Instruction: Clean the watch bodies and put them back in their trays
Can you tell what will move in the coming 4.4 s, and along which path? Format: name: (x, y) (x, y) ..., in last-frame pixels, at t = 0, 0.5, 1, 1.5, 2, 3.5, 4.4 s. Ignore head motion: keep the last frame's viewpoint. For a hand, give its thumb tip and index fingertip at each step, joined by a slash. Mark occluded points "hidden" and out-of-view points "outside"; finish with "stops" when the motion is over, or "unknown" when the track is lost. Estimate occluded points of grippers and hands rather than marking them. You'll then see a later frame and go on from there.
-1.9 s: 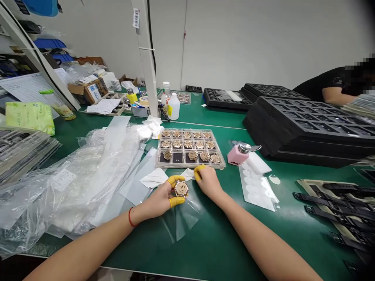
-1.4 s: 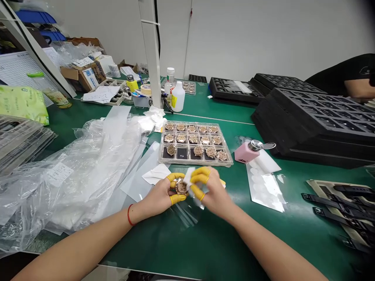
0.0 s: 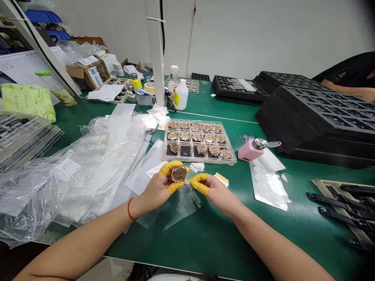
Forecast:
round rose-gold watch body: (179, 174) (180, 175) (186, 186) (186, 186) (187, 184) (187, 186) (186, 187)
small white and yellow card: (222, 180) (222, 180) (222, 180) (222, 180) (219, 186) (193, 195) (191, 176)
clear plastic film sheet: (180, 203) (181, 202) (182, 210) (182, 210) (179, 212) (168, 226) (164, 230)
left hand: (183, 183)/(183, 166) (184, 183)/(183, 166) (190, 196)/(192, 178) (190, 197)/(192, 179) (194, 194)/(191, 178) (195, 196)/(194, 181) (193, 198)/(194, 183)
right hand: (191, 184)/(192, 187) (191, 186)/(192, 188) (189, 184)/(188, 187) (191, 185)/(190, 187) (216, 182)/(219, 182) (198, 195)/(189, 194) (200, 180)/(193, 179)

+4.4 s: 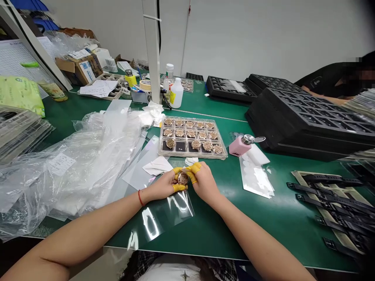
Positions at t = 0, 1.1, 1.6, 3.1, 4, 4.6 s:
round rose-gold watch body: (182, 179) hidden (182, 144) stops
round rose-gold watch body: (169, 144) (169, 146) (177, 176) (168, 160) (172, 166) (180, 179)
small white cleaning cloth: (191, 162) (191, 162) (189, 163) (190, 170) stops
small white and yellow card: (186, 169) (209, 167) stops
clear plastic film sheet: (161, 219) (159, 207) (163, 214) (170, 189) (170, 187) (168, 200)
left hand: (188, 188)/(189, 175) (181, 175)/(179, 167) (186, 187)/(184, 169) (177, 169)/(171, 153) (182, 172)/(178, 163) (186, 189)/(185, 173)
right hand: (194, 173)/(188, 172) (168, 149)/(168, 145) (192, 165)/(189, 166) (187, 174)/(184, 166) (192, 175)/(191, 177) (183, 175)/(183, 180)

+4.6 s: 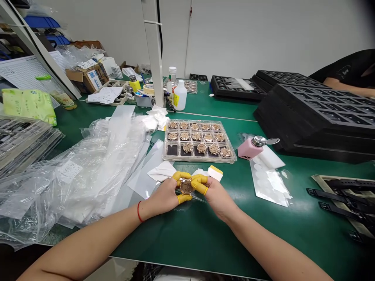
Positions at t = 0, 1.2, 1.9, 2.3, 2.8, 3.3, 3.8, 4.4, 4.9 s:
round rose-gold watch body: (186, 186) (186, 185) (188, 185) (185, 181) (172, 150) stops
round rose-gold watch body: (172, 136) (172, 136) (172, 136) (172, 136) (172, 137) (182, 157) (186, 183) (183, 177) (178, 173)
small white cleaning cloth: (199, 173) (199, 173) (199, 173) (199, 173) (199, 173) (199, 173) (197, 175) (197, 164) (199, 167)
small white and yellow card: (215, 173) (190, 184) (200, 187) (216, 177) stops
clear plastic film sheet: (173, 209) (158, 221) (163, 220) (159, 226) (157, 218) (161, 214) (168, 225) (160, 220) (167, 207)
left hand: (192, 197)/(191, 179) (194, 194)/(194, 182) (195, 195)/(194, 180) (192, 190)/(190, 168) (164, 191)/(173, 185) (187, 185)/(185, 165) (193, 196)/(193, 178) (190, 186)/(188, 169) (183, 181)/(182, 164)
right hand: (189, 183)/(189, 187) (195, 185)/(189, 187) (205, 186)/(198, 185) (187, 173)/(184, 165) (169, 134)/(174, 134) (177, 156)/(180, 145) (203, 175)/(201, 177) (196, 176)/(193, 172) (177, 190)/(175, 189)

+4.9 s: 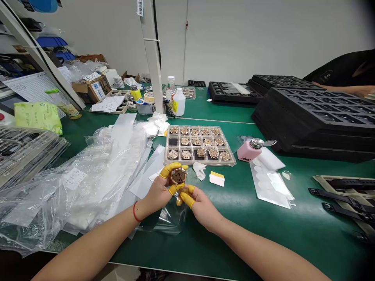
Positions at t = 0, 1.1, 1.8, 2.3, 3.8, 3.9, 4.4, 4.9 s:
round rose-gold watch body: (178, 176) (187, 187) (189, 189) (188, 189) (174, 139) (172, 142) hidden hidden
small white and yellow card: (217, 179) (217, 179) (217, 178) (193, 189) hidden hidden hidden hidden
clear plastic film sheet: (168, 211) (173, 217) (176, 222) (174, 223) outside outside outside hidden
left hand: (183, 184)/(182, 168) (192, 197)/(191, 178) (194, 199)/(192, 182) (196, 199)/(196, 184) (33, 170)/(24, 146) outside unknown
right hand: (178, 194)/(175, 193) (190, 185)/(188, 189) (213, 181)/(215, 176) (198, 191)/(193, 190) (173, 133)/(172, 132) (170, 137)/(169, 136) (130, 141)/(135, 138) (139, 135)/(140, 134)

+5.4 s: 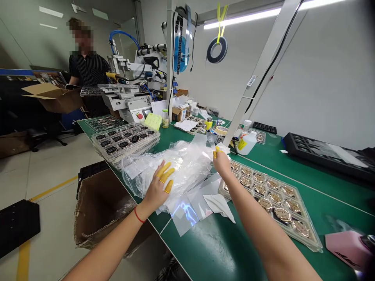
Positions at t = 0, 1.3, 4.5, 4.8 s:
clear tray of rectangular smartwatch bodies: (93, 91) (93, 91) (242, 225) (245, 231)
left hand: (171, 180)/(175, 170) (176, 194)/(179, 187) (211, 224)/(211, 210) (219, 262)/(223, 268)
right hand: (211, 152)/(210, 152) (204, 140)/(207, 138) outside outside/(354, 276)

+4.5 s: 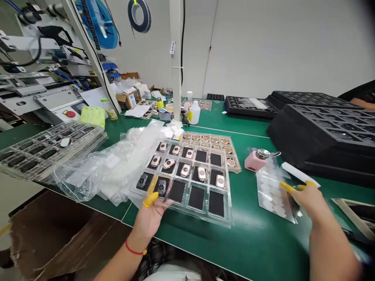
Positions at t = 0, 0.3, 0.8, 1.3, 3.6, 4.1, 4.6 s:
small white and yellow card: hidden hidden (233, 184) (224, 179) (236, 182) stops
clear tray of rectangular smartwatch bodies: (183, 180) (190, 183) (189, 181) (164, 190) (199, 197) stops
sheet of round white stickers: (275, 195) (268, 188) (276, 188) stops
left hand: (159, 191)/(160, 180) (168, 215)/(176, 217) (160, 168)/(156, 159) (140, 168)/(139, 160) unknown
right hand: (285, 182)/(298, 177) (258, 182)/(252, 177) (232, 186)/(226, 181) (225, 188)/(218, 182) unknown

